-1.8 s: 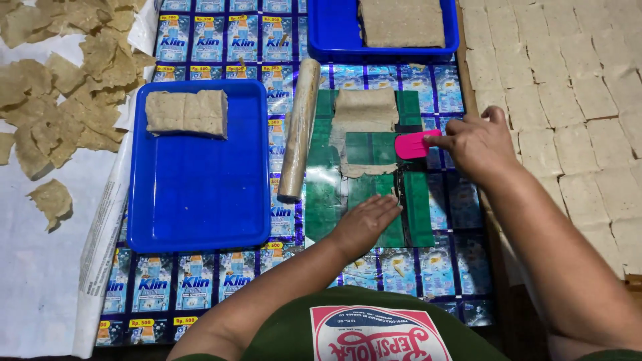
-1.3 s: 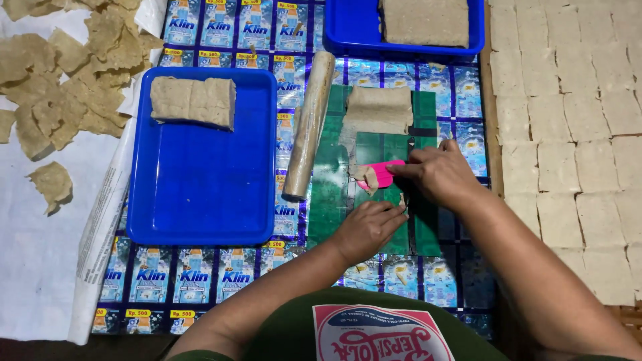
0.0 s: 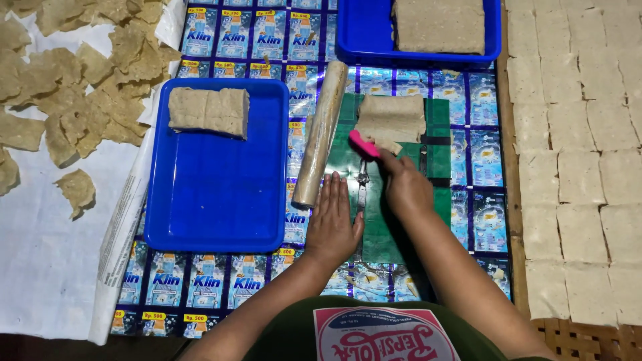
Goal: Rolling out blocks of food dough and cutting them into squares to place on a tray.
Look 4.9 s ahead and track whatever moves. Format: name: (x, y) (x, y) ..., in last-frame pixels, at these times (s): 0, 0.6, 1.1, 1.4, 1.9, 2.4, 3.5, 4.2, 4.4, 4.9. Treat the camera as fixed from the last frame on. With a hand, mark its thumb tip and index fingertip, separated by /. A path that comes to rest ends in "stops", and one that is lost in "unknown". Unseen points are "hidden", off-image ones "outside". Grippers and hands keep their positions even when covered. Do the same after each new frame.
pink plastic spatula: (372, 149) (455, 192) (416, 207) (404, 205) (414, 242) (420, 249) stops
plastic-wrapped rolling pin: (320, 134) (320, 134) (320, 134) (320, 134) (320, 134) (334, 139) (402, 117) (399, 134) (399, 133) (393, 152)
left hand: (360, 214)/(344, 179) (359, 214)/(340, 181) (360, 217)/(344, 183) (362, 218)/(347, 185) (356, 216)/(353, 186) (320, 203)/(305, 168) (369, 86)/(360, 96) (367, 99)/(363, 100) (366, 101)/(367, 83) (365, 151)/(361, 126)
right hand: (392, 173)/(377, 153) (490, 214)/(470, 192) (444, 219)/(421, 207) (433, 212)/(413, 205) (431, 251)/(421, 231) (434, 204)/(431, 179) (443, 87)/(460, 102) (438, 103)/(443, 112) (447, 108)/(444, 85) (430, 156)/(446, 122)

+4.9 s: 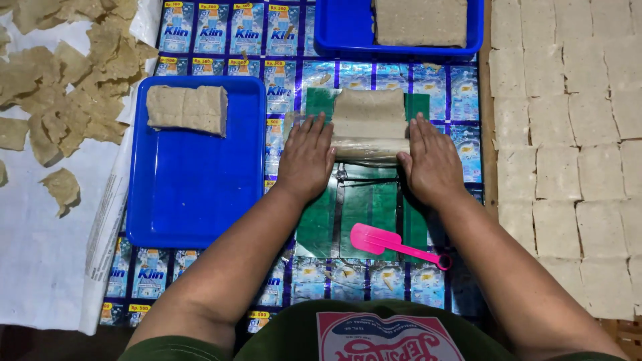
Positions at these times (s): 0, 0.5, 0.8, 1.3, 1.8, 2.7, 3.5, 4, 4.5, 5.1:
plastic-wrapped rolling pin: (368, 150) (368, 157) (367, 136) (368, 138) (369, 170) (369, 108) (365, 149) (367, 162) (361, 168) (359, 169)
ragged flattened dough sheet: (369, 122) (369, 125) (366, 120) (366, 122) (369, 128) (365, 140) (363, 137) (365, 141) (360, 144) (359, 147)
left hand: (333, 151)/(330, 126) (337, 147)/(329, 125) (334, 103)/(327, 80) (330, 113)/(325, 85) (342, 184)/(333, 154) (339, 87)/(330, 91) (329, 132)/(322, 133) (329, 155)/(324, 132) (328, 160)/(318, 136) (324, 163)/(319, 143)
right hand: (399, 154)/(413, 121) (391, 154)/(411, 125) (393, 102)/(402, 78) (391, 106)/(402, 80) (391, 181)/(411, 144) (396, 84)/(411, 93) (396, 127)/(408, 134) (403, 150)/(410, 124) (393, 157)/(403, 126) (388, 154)/(396, 128)

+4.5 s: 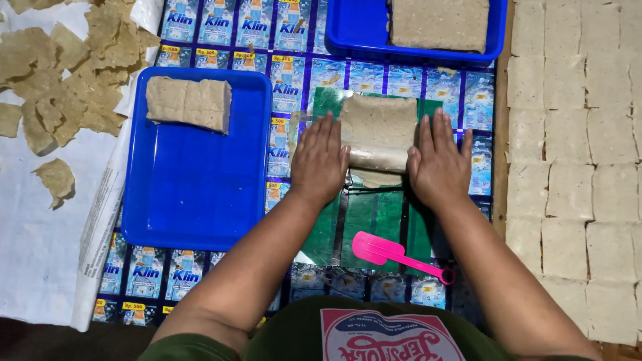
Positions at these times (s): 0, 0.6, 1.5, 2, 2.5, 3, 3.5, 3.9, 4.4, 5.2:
pink plastic spatula: (396, 254) (396, 254) (396, 254) (396, 254) (396, 254) (396, 254) (377, 240) (372, 248) (431, 203) (449, 137)
plastic-wrapped rolling pin: (378, 158) (376, 159) (376, 144) (380, 144) (384, 171) (387, 133) (390, 142) (363, 130) (298, 134) (302, 131)
ragged flattened dough sheet: (379, 133) (378, 137) (375, 131) (380, 131) (383, 130) (382, 149) (381, 131) stops
left hand: (347, 148)/(338, 122) (343, 151)/(339, 129) (344, 119)/(334, 98) (346, 129)/(342, 98) (352, 177)/(343, 145) (360, 92)/(346, 64) (372, 138)/(352, 100) (339, 175)/(317, 155) (312, 180)/(315, 162) (316, 185)/(319, 165)
right hand: (413, 149)/(426, 117) (408, 146)/(417, 120) (414, 117)/(423, 89) (415, 127)/(429, 96) (410, 183)/(439, 150) (419, 91)/(437, 63) (378, 255)/(385, 231) (389, 263)/(377, 240) (437, 217)/(426, 205) (445, 141)/(444, 138)

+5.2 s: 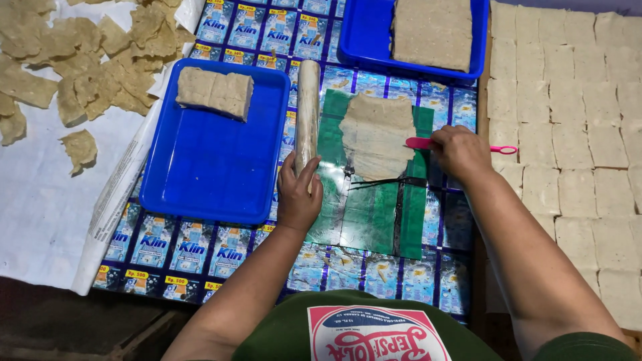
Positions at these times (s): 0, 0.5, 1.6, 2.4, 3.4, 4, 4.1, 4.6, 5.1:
pink plastic spatula: (441, 145) (416, 138) (434, 175) (387, 168) (407, 186) (396, 162) (375, 172) (361, 167) (410, 157)
right hand: (438, 147)/(437, 144) (413, 142)/(415, 139) (432, 180)/(432, 176) (385, 173)/(385, 168) (404, 190)/(413, 192) (390, 164)/(398, 166) (373, 178)/(381, 179) (358, 175)/(366, 175) (409, 168)/(410, 155)

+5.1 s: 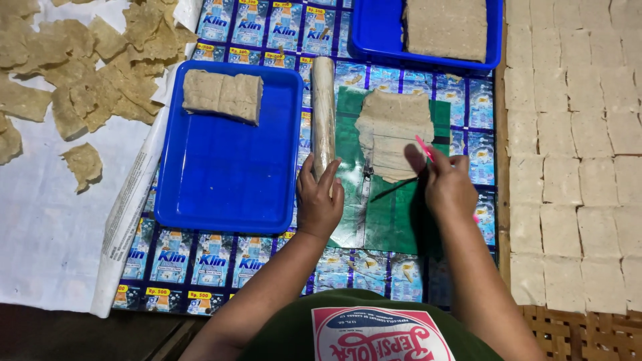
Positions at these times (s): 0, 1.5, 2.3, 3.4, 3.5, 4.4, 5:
pink plastic spatula: (430, 156) (448, 157) (436, 178) (453, 167) (467, 182) stops
plastic-wrapped rolling pin: (324, 122) (325, 126) (323, 127) (334, 132) stops
thin cut dough square: hidden (403, 158) (403, 158) (391, 137) (420, 162) outside outside
left hand: (337, 181)/(341, 161) (340, 183)/(346, 164) (346, 186)/(344, 165) (397, 141)/(391, 139) (433, 157)/(423, 152) (568, 271)/(571, 256) (566, 266)/(573, 254)
right hand: (432, 168)/(431, 155) (452, 165)/(461, 169) (459, 198)/(444, 177) (442, 177)/(439, 162) (453, 173)/(437, 164) outside outside

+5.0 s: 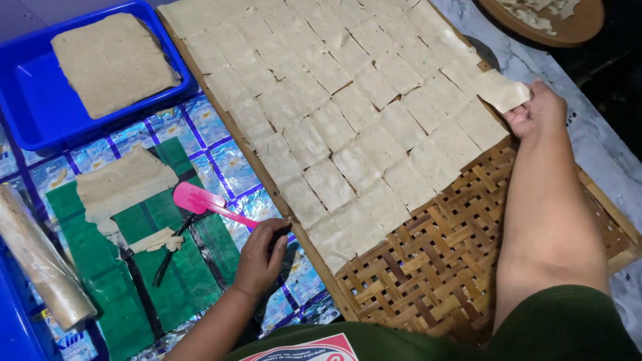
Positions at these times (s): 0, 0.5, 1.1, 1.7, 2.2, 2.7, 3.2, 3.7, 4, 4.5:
pink plastic spatula: (213, 205) (213, 205) (213, 205) (213, 205) (210, 205) (235, 183) (199, 175) (223, 190) (197, 224) (175, 234)
thin cut dough square: (502, 91) (509, 104) (514, 101) (495, 118) hidden hidden hidden hidden hidden hidden
dough offcut strip: (157, 241) (157, 241) (157, 241) (157, 241) (157, 241) (157, 241) (157, 241) (157, 241) (160, 244) (157, 189)
left hand: (285, 240)/(286, 225) (287, 239)/(289, 224) (290, 241)/(292, 227) (272, 240)/(286, 231) (122, 285)/(95, 270) (142, 277)/(111, 262) (136, 277)/(110, 262) (151, 277)/(111, 260) (155, 276)/(110, 261) (160, 271)/(108, 261)
right hand: (539, 81)/(526, 84) (544, 88)/(532, 97) (528, 117)/(538, 117) (341, 228)/(335, 224) (208, 234)/(206, 231) (231, 207)/(227, 189) (183, 201)/(183, 194) (202, 196)/(200, 197) (179, 230)/(165, 233) (162, 245)/(154, 241)

